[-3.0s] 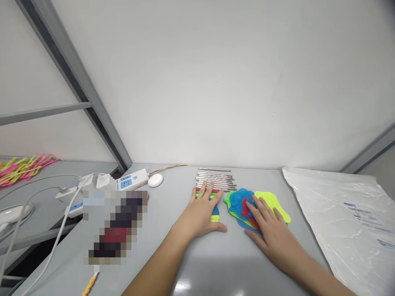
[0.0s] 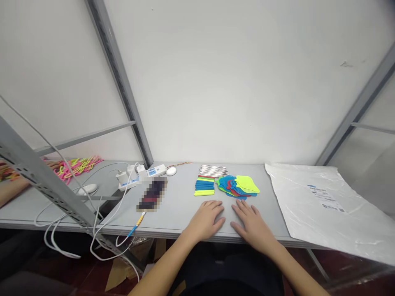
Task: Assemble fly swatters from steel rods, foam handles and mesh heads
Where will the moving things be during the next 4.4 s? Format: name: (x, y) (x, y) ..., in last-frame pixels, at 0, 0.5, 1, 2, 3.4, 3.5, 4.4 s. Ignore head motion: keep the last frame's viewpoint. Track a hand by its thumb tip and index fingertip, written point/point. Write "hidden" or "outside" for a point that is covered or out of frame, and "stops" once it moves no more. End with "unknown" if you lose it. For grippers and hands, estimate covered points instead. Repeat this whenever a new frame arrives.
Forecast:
left hand: (225, 217)/(227, 208) (228, 221)/(227, 208) (226, 219)/(228, 209) (226, 220)/(229, 203) (224, 217)/(227, 210) (223, 212)/(226, 206) (216, 176)/(218, 175)
right hand: (233, 222)/(232, 205) (232, 224)/(232, 205) (232, 221)/(232, 205) (231, 224)/(229, 202) (233, 224)/(228, 207) (232, 224)/(228, 207) (226, 165)/(225, 166)

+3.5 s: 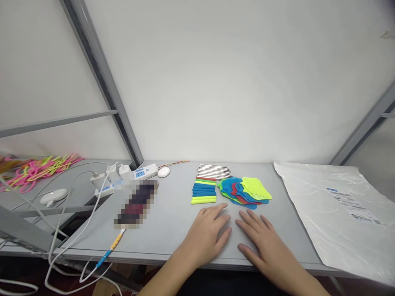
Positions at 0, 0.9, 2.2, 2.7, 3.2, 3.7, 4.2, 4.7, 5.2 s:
steel rod: hidden hidden (226, 175) (234, 187) (227, 197) (242, 187) (239, 185) (247, 178) (243, 179)
neon yellow foam handle: (204, 201) (204, 201) (204, 201) (204, 201) (204, 201) (204, 201) (213, 204) (229, 198) (228, 202)
left hand: (230, 232)/(233, 221) (218, 180)/(221, 179) (223, 179)/(222, 184) (235, 188)/(235, 198) (228, 180)/(230, 203) (219, 173)/(218, 177) (219, 205)/(215, 204) (229, 192)/(229, 200) (227, 192)/(228, 200)
right hand: (242, 247)/(235, 222) (229, 165)/(228, 167) (234, 165)/(235, 171) (239, 177)/(236, 183) (236, 181)/(231, 185) (249, 168)/(247, 176) (247, 169)/(244, 175) (259, 161)/(255, 167) (252, 162)/(250, 170)

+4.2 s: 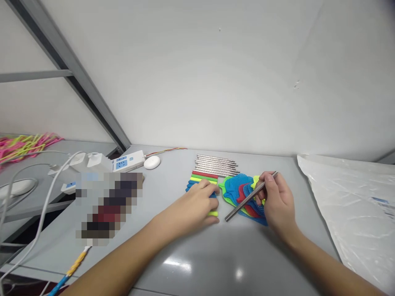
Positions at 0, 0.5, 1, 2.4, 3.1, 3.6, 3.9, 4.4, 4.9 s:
steel rod: (251, 197) (266, 190) (258, 189) (253, 184) (242, 182) (227, 183) (229, 183) (228, 194) (227, 198)
neon yellow foam handle: (210, 214) (235, 212) (233, 214) (234, 201) (212, 187) (199, 170) (201, 174) (198, 187) (199, 195)
left hand: (219, 221)/(214, 217) (236, 212)/(235, 221) (232, 206)/(233, 215) (232, 200)/(238, 216) (203, 179)/(206, 182) (186, 166)/(189, 160) (189, 168)/(194, 168) (190, 162)/(195, 184) (191, 162)/(204, 184)
right hand: (267, 174)/(260, 182) (291, 166)/(280, 174) (277, 165)/(270, 176) (268, 166)/(263, 176) (258, 171)/(262, 183) (238, 192)/(238, 191) (240, 190)/(236, 187) (235, 199)/(237, 203) (234, 201)/(240, 208)

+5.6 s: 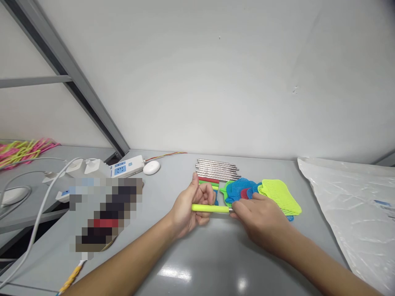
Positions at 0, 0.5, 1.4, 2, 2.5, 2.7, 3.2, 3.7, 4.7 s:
steel rod: (232, 210) (233, 204) (249, 191) (255, 193) (238, 203) (238, 204) (234, 205) (235, 204) (236, 207)
neon yellow foam handle: (210, 209) (211, 205) (225, 187) (228, 194) (224, 202) (223, 203) (219, 207) (222, 204) (227, 210)
neon yellow mesh swatter head: (281, 196) (281, 196) (281, 196) (281, 196) (281, 196) (281, 196) (281, 196) (281, 196) (271, 193)
left hand: (198, 174)/(208, 201) (200, 172)/(212, 198) (207, 183)/(215, 183) (205, 194)/(206, 203) (224, 206)/(215, 207) (226, 207)/(216, 203) (221, 208)/(211, 219) (222, 207)/(212, 211) (226, 215)/(229, 213)
right hand: (234, 210)/(242, 221) (234, 205)/(242, 212) (254, 195)/(250, 198) (258, 194)/(256, 193) (239, 203)/(248, 211) (240, 205)/(250, 213) (237, 204)/(246, 208) (237, 204)/(247, 211) (252, 204)/(253, 175)

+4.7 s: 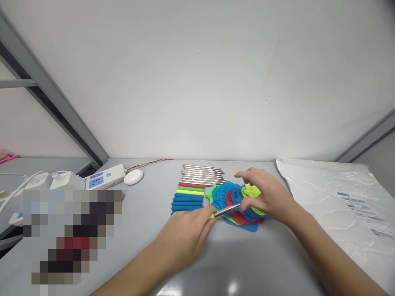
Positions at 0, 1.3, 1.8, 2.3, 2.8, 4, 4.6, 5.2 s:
steel rod: (221, 212) (220, 215) (219, 216) (225, 220) (226, 207) (222, 205) (222, 207) (227, 212)
neon yellow foam handle: (212, 216) (190, 260) (195, 259) (198, 258) (207, 242) (199, 247) (199, 248) (191, 262)
neon yellow mesh swatter head: (253, 196) (242, 197) (243, 194) (237, 188) (240, 185) (243, 178) (243, 175) (249, 171)
left hand: (211, 222)/(215, 219) (219, 219)/(224, 232) (220, 219)/(220, 231) (228, 223)/(232, 230) (231, 208)/(232, 215) (220, 204)/(225, 217) (220, 205)/(226, 219) (225, 211)/(227, 225)
right hand: (235, 208)/(235, 179) (236, 205)/(228, 192) (242, 217)/(226, 192) (234, 203)/(222, 191) (240, 205)/(224, 188) (239, 193)/(227, 189) (239, 194)/(229, 190) (241, 190)/(233, 188)

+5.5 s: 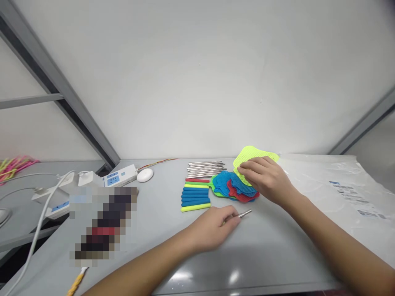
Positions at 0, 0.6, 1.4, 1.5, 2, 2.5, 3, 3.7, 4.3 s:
steel rod: (238, 216) (231, 231) (210, 226) (210, 226) (210, 226) (210, 226) (210, 226) (225, 227) (229, 230)
neon yellow foam handle: hidden hidden (189, 240) (189, 240) (189, 240) (189, 240) (189, 240) (184, 241) (186, 255)
neon yellow mesh swatter head: (254, 160) (276, 223) (262, 225) (262, 225) (262, 225) (262, 225) (262, 225) (260, 223) (260, 226)
left hand: (239, 220)/(237, 228) (226, 235)/(226, 233) (217, 243)/(216, 225) (205, 243)/(202, 217) (191, 251)/(169, 216) (187, 246)/(173, 217) (181, 241)/(177, 222) (222, 229)/(223, 230) (227, 236)/(226, 234)
right hand: (247, 173)/(239, 172) (264, 241)/(254, 226) (255, 247)/(255, 216) (259, 242)/(265, 211) (263, 243)/(272, 207) (255, 244)/(260, 210) (252, 248)/(252, 214) (253, 245)/(251, 214) (256, 243)/(253, 222)

